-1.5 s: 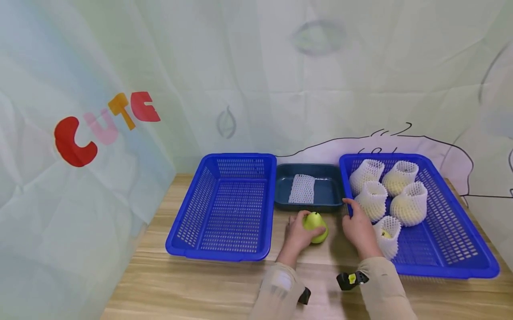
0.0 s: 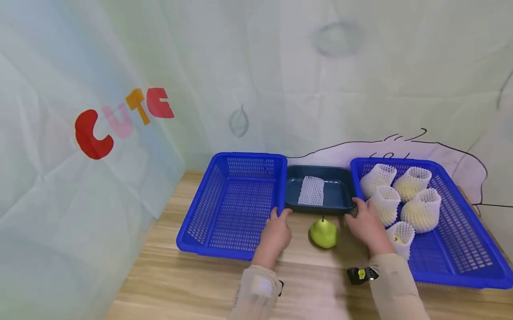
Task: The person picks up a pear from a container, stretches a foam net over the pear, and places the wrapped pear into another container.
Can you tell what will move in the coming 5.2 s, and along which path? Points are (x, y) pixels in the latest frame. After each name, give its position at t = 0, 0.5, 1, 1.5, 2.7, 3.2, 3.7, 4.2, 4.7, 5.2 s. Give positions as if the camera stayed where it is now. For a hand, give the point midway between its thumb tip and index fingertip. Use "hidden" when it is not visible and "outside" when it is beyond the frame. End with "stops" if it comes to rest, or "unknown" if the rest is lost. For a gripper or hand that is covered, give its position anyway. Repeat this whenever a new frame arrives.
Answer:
white foam net sleeve: (312, 191) (312, 191) (309, 189) (321, 185) (328, 186) (329, 189) (328, 187) (327, 199) (326, 222) (324, 231)
left hand: (278, 215) (279, 217) (279, 217) (283, 202) (288, 192) (289, 196) (288, 198) (288, 201) (300, 211) (296, 222)

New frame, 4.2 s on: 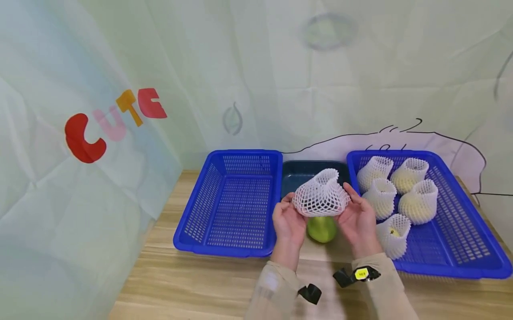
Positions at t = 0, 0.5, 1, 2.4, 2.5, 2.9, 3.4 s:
green pear: (321, 228) (321, 228) (321, 228) (319, 214) (320, 210) (330, 201) (371, 189)
white foam net sleeve: (321, 195) (322, 218) (321, 227) (320, 212) (320, 208) (332, 197) (374, 184)
left hand: (284, 198) (296, 208) (293, 218) (295, 211) (295, 208) (298, 197) (308, 193)
right hand: (336, 188) (325, 207) (326, 217) (310, 215) (310, 212) (317, 203) (351, 192)

